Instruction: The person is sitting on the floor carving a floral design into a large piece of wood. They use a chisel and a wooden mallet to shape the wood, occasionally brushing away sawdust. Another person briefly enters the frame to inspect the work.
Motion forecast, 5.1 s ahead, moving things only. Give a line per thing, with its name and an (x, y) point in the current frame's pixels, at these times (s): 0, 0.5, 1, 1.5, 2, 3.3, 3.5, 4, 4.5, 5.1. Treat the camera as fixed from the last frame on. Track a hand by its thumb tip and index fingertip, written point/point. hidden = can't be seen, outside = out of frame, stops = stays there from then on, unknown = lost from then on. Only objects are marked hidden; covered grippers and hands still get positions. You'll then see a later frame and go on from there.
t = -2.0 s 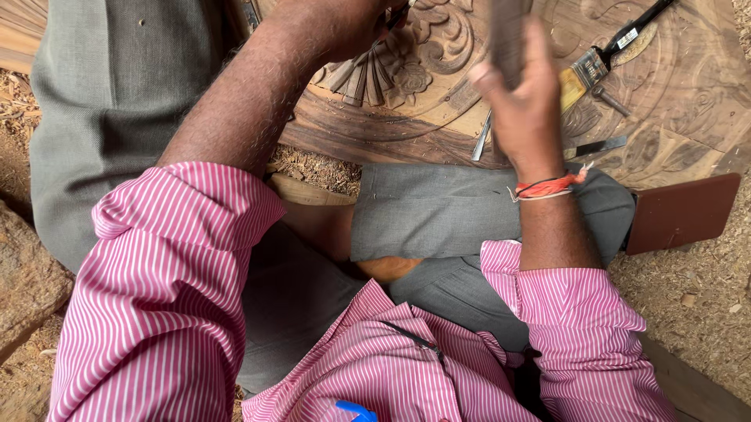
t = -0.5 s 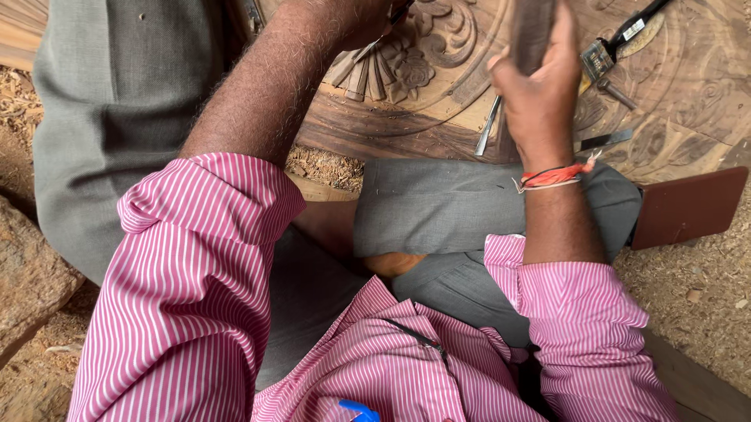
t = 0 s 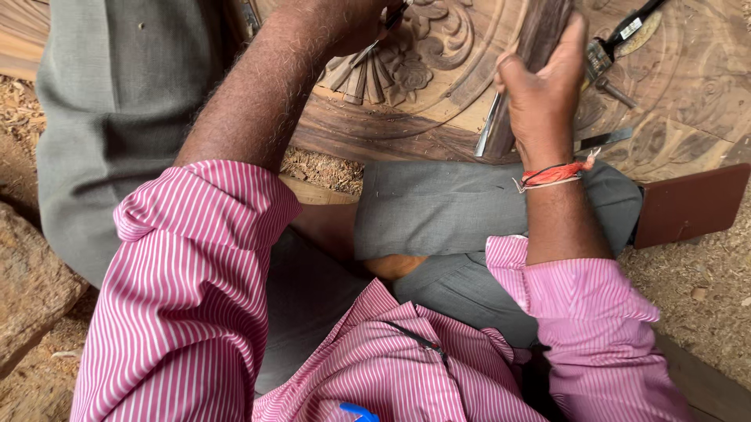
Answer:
dark wooden mallet stick: (536, 45) (506, 51) (480, 51) (511, 45) (529, 44) (519, 26) (461, 34) (508, 14) (453, 43) (497, 19)
thin metal chisel: (391, 21) (390, 27) (386, 26) (385, 27) (384, 27) (385, 22) (388, 20) (385, 26) (389, 35) (384, 49)
right hand: (501, 63)/(541, 6) (485, 85)/(509, 37) (466, 87)/(494, 44) (472, 65)/(499, 37) (496, 56)/(534, 11) (479, 67)/(529, 22) (454, 90)/(475, 50) (467, 70)/(493, 41) (448, 105)/(473, 64) (459, 86)/(483, 60)

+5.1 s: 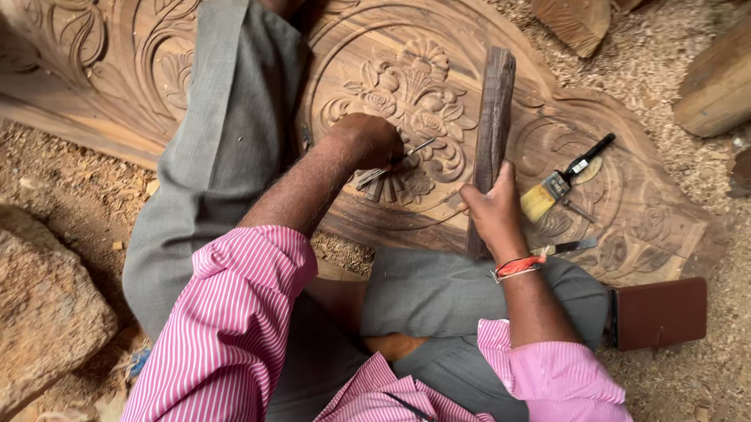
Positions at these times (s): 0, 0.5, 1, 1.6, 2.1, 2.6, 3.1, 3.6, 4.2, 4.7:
dark wooden mallet stick: (490, 143) (465, 165) (501, 164) (512, 149) (508, 153) (508, 153) (510, 150) (510, 148) (509, 141) (509, 137)
thin metal chisel: (406, 155) (402, 165) (361, 172) (331, 179) (342, 178) (340, 168) (339, 166) (347, 165) (408, 110) (417, 117)
left hand: (387, 168)/(394, 169) (384, 177)/(390, 174) (374, 168)/(374, 163) (347, 193)/(333, 184) (346, 197)/(335, 183) (343, 184)/(333, 171) (345, 185)/(332, 164) (352, 184)/(340, 168) (398, 126)/(396, 118) (407, 137)/(405, 126)
right hand: (463, 186)/(481, 168) (449, 203)/(465, 184) (477, 192)/(491, 179) (496, 186)/(530, 159) (494, 190)/(524, 168) (496, 192)/(524, 170) (499, 191)/(526, 168) (492, 197)/(528, 171) (515, 154)/(504, 146) (492, 154)/(532, 125)

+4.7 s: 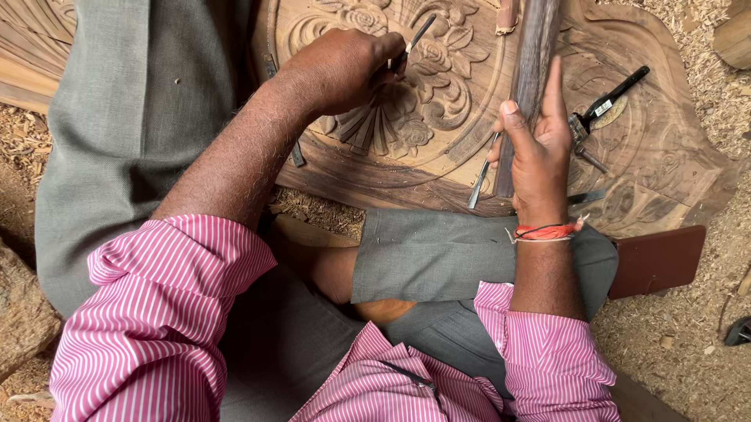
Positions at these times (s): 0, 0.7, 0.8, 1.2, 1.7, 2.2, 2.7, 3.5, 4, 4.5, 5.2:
dark wooden mallet stick: (528, 80) (496, 87) (487, 86) (488, 86) (533, 80) (541, 79) (484, 85) (492, 83) (473, 87) (497, 85) (531, 85)
thin metal chisel: (407, 49) (412, 51) (414, 52) (414, 54) (410, 57) (409, 60) (409, 63) (409, 64) (403, 68) (407, 68) (394, 42)
left hand: (394, 77)/(391, 61) (396, 75)/(395, 64) (396, 72)/(395, 63) (400, 74)/(396, 64) (397, 77)/(397, 65) (395, 75)/(397, 65) (394, 79)/(398, 69) (390, 80)/(394, 71) (388, 83)/(394, 68) (387, 86)/(391, 71) (380, 69)/(384, 58)
right hand: (506, 104)/(558, 61) (481, 123)/(555, 47) (462, 136)/(521, 54) (470, 141)/(522, 57) (500, 126)/(560, 52) (503, 122)/(570, 46) (488, 128)/(544, 40) (484, 125)/(541, 39) (470, 143)/(511, 62) (475, 139)/(522, 57) (498, 118)/(571, 48)

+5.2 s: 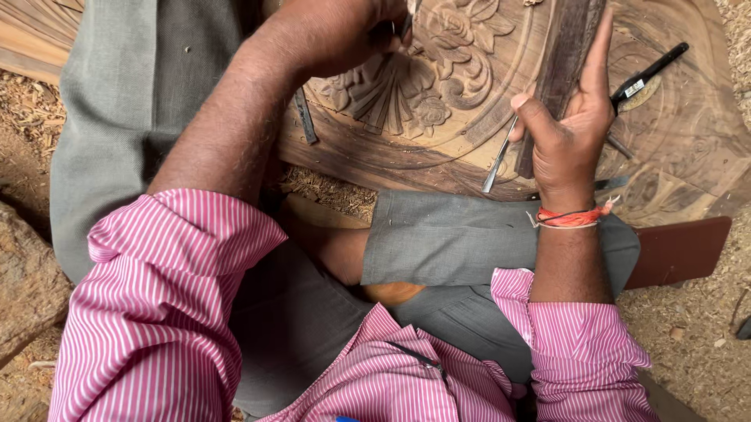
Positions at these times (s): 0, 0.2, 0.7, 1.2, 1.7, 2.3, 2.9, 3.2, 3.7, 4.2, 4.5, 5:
dark wooden mallet stick: (560, 61) (547, 60) (543, 59) (490, 68) (496, 64) (549, 60) (490, 63) (493, 62) (509, 60) (521, 47) (512, 62) (500, 72)
thin metal chisel: (411, 12) (411, 31) (415, 37) (419, 44) (419, 39) (416, 40) (416, 38) (413, 37) (376, 34) (346, 137) (277, 117) (283, 98)
left hand: (394, 41)/(398, 30) (394, 56)/(396, 43) (399, 56)/(400, 40) (399, 56)/(389, 41) (398, 56)/(403, 40) (400, 59)/(403, 45) (401, 56)/(400, 40) (397, 55)/(393, 44) (370, 47)/(367, 34) (346, 130)/(335, 115) (306, 125)/(307, 116) (306, 115)/(287, 108)
right hand: (521, 97)/(607, 20) (512, 102)/(594, 14) (504, 97)/(593, 15) (497, 105)/(576, 9) (482, 110)/(543, 16) (504, 96)/(581, 12) (484, 123)/(529, 31) (487, 120)/(535, 20) (492, 121)/(536, 21) (495, 120)/(546, 49) (481, 123)/(545, 65) (464, 135)/(527, 79)

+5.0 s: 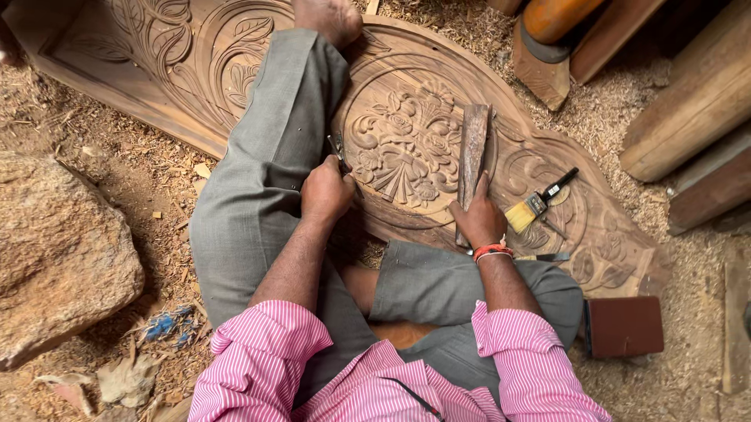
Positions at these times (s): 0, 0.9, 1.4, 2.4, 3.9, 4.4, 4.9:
dark wooden mallet stick: (472, 166) (471, 169) (466, 156) (362, 116) (510, 188) (516, 180) (481, 186)
thin metal chisel: (340, 159) (331, 155) (316, 159) (316, 155) (459, 193) stops
wide flat metal chisel: (339, 145) (339, 145) (339, 145) hidden (343, 161) (398, 154) (406, 170)
left hand: (350, 174)/(337, 170) (351, 171)/(342, 161) (357, 167)/(346, 161) (352, 171)/(355, 164) (334, 178)/(323, 169) (382, 164)/(385, 161) (387, 171)/(390, 169)
right hand: (450, 205)/(489, 172) (450, 201)/(489, 178) (455, 188)/(462, 183) (390, 150)/(374, 97) (498, 198)/(494, 189) (496, 210)/(498, 196) (462, 237)/(492, 198)

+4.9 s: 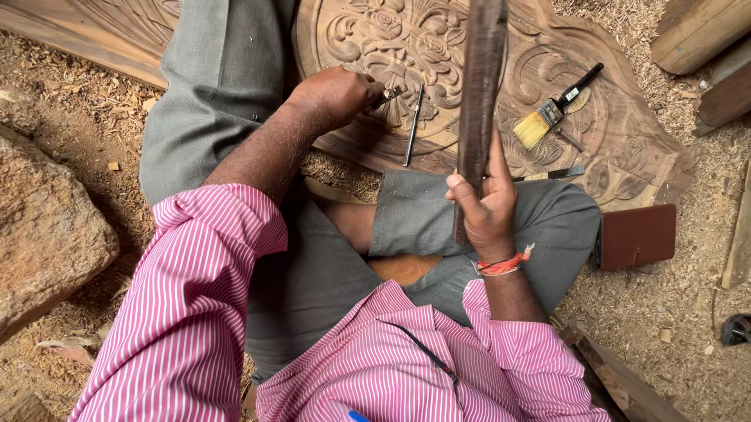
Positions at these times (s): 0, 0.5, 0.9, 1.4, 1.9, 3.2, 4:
dark wooden mallet stick: (478, 111) (416, 111) (429, 112) (460, 103) (409, 101) (328, 194) (328, 185)
wide flat metal chisel: (383, 97) (375, 96) (374, 111) (382, 92) (375, 102) (330, 129) (333, 134)
left hand: (366, 98)/(370, 94) (358, 99)/(390, 88) (356, 104)/(371, 99) (368, 100)/(372, 91) (366, 102)/(381, 92) (333, 119)/(329, 111) (338, 125)/(342, 118)
right hand: (454, 177)/(492, 124) (420, 172)/(454, 116) (417, 163)/(462, 109) (440, 161)/(482, 119) (412, 167)/(448, 116) (371, 230)/(369, 182) (378, 226)/(378, 178)

